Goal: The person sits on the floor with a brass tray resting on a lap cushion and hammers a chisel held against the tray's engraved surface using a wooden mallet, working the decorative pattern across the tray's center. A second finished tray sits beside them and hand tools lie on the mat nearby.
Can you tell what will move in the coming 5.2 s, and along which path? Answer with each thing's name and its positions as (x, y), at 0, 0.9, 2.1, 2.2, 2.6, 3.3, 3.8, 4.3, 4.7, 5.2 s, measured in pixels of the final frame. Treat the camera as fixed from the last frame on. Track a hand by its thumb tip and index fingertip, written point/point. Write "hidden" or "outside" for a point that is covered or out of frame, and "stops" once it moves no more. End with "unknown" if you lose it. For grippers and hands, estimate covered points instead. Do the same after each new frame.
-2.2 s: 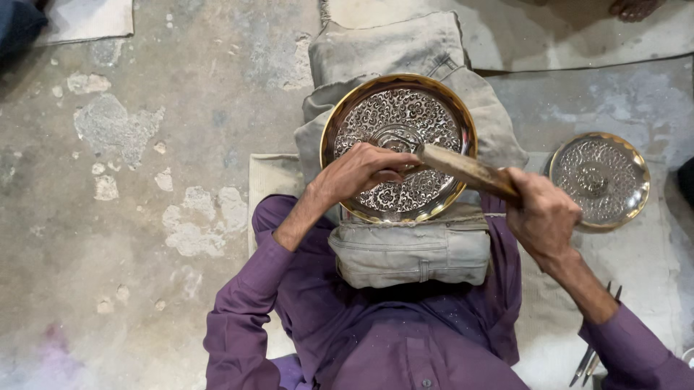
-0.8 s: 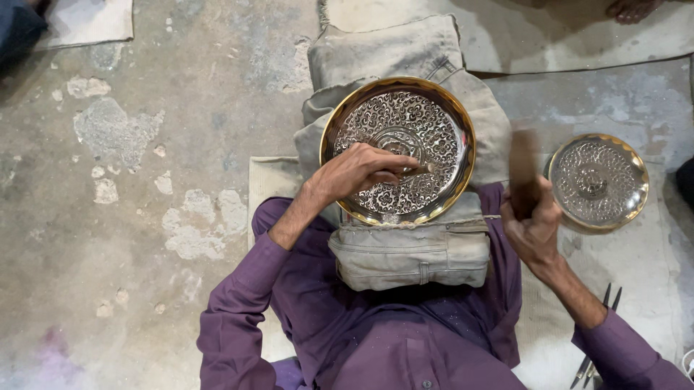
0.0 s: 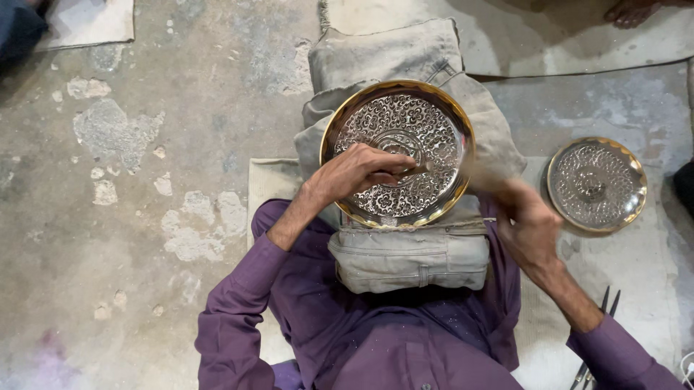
wooden mallet stick: (497, 186) (477, 157) (500, 135) (521, 133) (521, 139) (525, 154) (528, 158) (520, 161) (538, 154) (537, 139)
small metal chisel: (414, 171) (361, 142) (416, 155) (418, 155) stops
left hand: (396, 183)/(417, 161) (363, 160)/(362, 130) (408, 170)/(414, 141) (409, 172)/(415, 141) (410, 172)/(417, 142) (412, 171)/(420, 142) stops
right hand: (506, 198)/(512, 182) (464, 193)/(479, 170) (495, 195)/(508, 158) (506, 188)/(525, 145) (536, 179)/(546, 130) (545, 172)/(540, 126) (544, 164)/(535, 132) (546, 172)/(530, 139) (537, 182)/(540, 139) (536, 176)/(546, 133)

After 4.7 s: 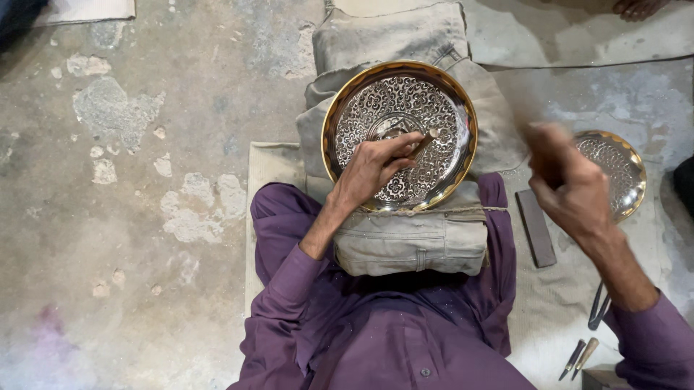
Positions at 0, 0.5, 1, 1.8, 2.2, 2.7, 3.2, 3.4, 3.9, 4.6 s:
large engraved brass tray: (399, 136) (399, 136) (399, 136) (399, 136) (399, 136) (399, 136) (412, 127) (531, 104) (521, 114) (405, 141)
wooden mallet stick: (539, 146) (539, 131) (548, 131) (550, 134) (526, 167) (462, 262) (493, 106) (661, 94) (677, 131) (509, 127)
small metal chisel: (423, 144) (423, 146) (426, 146) (428, 149) (413, 142) (284, 135) (326, 140) (420, 124) (394, 131) (300, 159)
left hand: (412, 163)/(421, 132) (412, 165)/(424, 134) (414, 166)/(424, 135) (413, 167)/(428, 136) (407, 159)/(420, 136) (299, 131)/(301, 129) (341, 132)/(347, 132) (426, 125)/(432, 105) (406, 126)/(409, 106) (315, 155)/(310, 144)
right hand: (537, 175)/(542, 131) (536, 169)/(548, 125) (539, 168)/(559, 126) (543, 173)/(563, 132) (549, 183)/(539, 154) (487, 279)/(467, 247) (472, 146)/(492, 121) (591, 129)/(626, 107) (599, 149)/(626, 148) (483, 162)/(499, 140)

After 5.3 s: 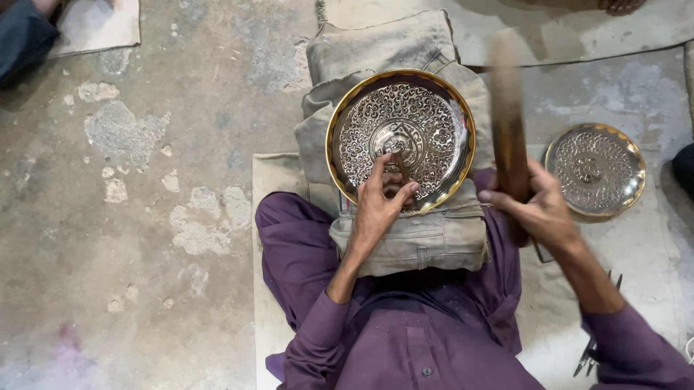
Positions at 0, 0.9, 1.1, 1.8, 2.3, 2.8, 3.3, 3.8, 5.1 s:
wooden mallet stick: (510, 139) (511, 142) (521, 143) (536, 137) (536, 136) (539, 140) (549, 139) (540, 147) (517, 128)
small metal chisel: (402, 169) (413, 166) (412, 166) (416, 167) (417, 166) (418, 168) stops
left hand: (416, 186)/(400, 158) (423, 185)/(412, 159) (422, 186)/(410, 160) (424, 185)/(414, 160) (425, 187)/(413, 159) (427, 187)/(415, 158) (425, 189)/(415, 160) stops
right hand: (488, 199)/(496, 166) (520, 173)/(515, 130) (533, 167)/(516, 128) (549, 157)/(510, 117) (547, 157)/(511, 113) (544, 157)/(518, 124) (549, 161)/(519, 117) (542, 166)/(514, 127) (541, 167)/(520, 123)

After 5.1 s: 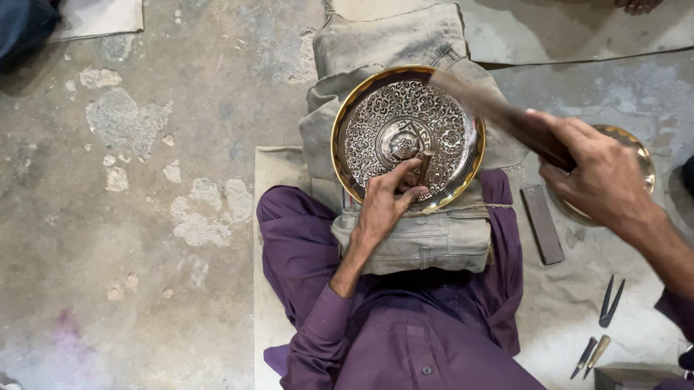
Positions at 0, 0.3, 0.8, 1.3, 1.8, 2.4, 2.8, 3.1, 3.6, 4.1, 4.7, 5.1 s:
wooden mallet stick: (525, 128) (523, 135) (522, 139) (520, 144) (519, 149) (521, 150) (517, 155) (517, 140) (514, 145) (514, 156) (524, 174) (520, 170)
left hand: (428, 191)/(423, 161) (427, 193)/(423, 161) (426, 194)/(424, 163) (425, 194)/(424, 163) (425, 194)/(422, 164) (423, 193)/(421, 164) (421, 194)/(421, 165) (421, 195)/(419, 165) (419, 194)/(418, 165) (417, 196)/(417, 165) stops
right hand: (547, 168)/(529, 123) (547, 174)/(527, 126) (546, 172)/(526, 128) (543, 177)/(527, 133) (540, 178)/(527, 134) (538, 182)/(525, 135) (536, 185)/(522, 139) (537, 185)/(524, 139) (532, 185)/(522, 141) (528, 189)/(518, 142) (533, 192)/(515, 154) (526, 194)/(519, 149)

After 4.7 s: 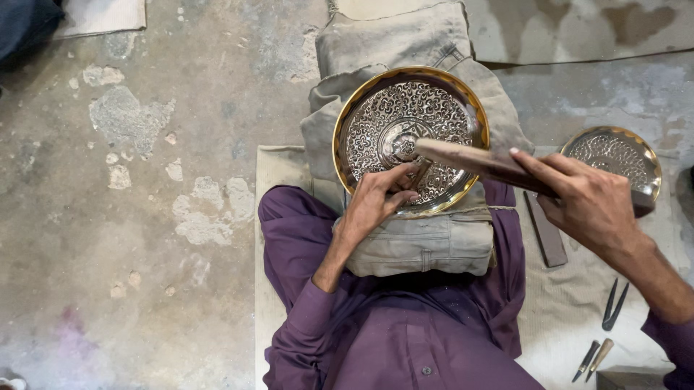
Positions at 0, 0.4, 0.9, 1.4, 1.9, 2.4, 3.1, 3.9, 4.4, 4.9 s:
large engraved brass tray: (410, 142) (410, 142) (410, 142) (410, 142) (410, 142) (410, 142) (410, 161) stops
wooden mallet stick: (527, 175) (524, 171) (517, 180) (504, 221) (500, 215) (528, 220) (504, 141) (506, 164) (529, 179) (523, 168)
small metal chisel: (420, 174) (418, 176) (417, 175) (321, 230) (338, 243) (296, 236) (324, 229) (425, 200) stops
left hand: (417, 197)/(419, 167) (415, 197)/(416, 167) (412, 197)/(413, 166) (332, 240)/(328, 218) (354, 247)/(355, 210) (313, 251)/(309, 236) (339, 250)/(336, 236) (427, 220)/(421, 189) stops
right hand: (537, 194)/(519, 154) (529, 195)/(523, 150) (525, 198)/(518, 156) (485, 239)/(488, 214) (470, 229)/(478, 211) (500, 239)/(512, 217) (485, 182)/(508, 162) (509, 218)/(519, 164) (539, 206)/(518, 158) (547, 205)/(529, 157)

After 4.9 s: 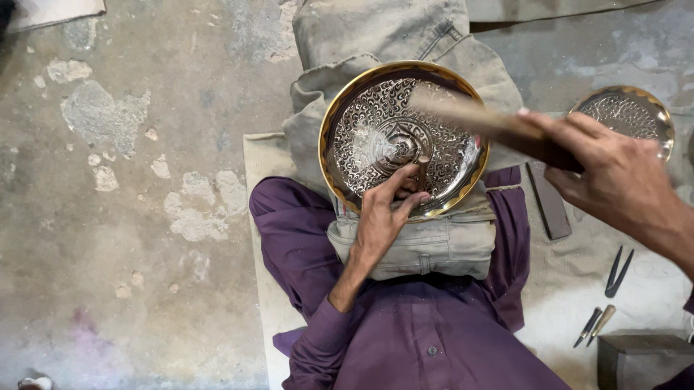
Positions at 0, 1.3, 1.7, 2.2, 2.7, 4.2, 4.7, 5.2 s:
wooden mallet stick: (526, 138) (522, 133) (535, 154) (527, 148) (524, 145) (524, 151) (527, 164) (531, 174)
right hand: (551, 175)/(531, 126) (550, 181)/(530, 129) (551, 186)/(531, 137) (547, 185)/(530, 132) (551, 186)/(536, 136) (542, 190)/(529, 139) (538, 193)/(530, 143) (537, 192)/(527, 146)

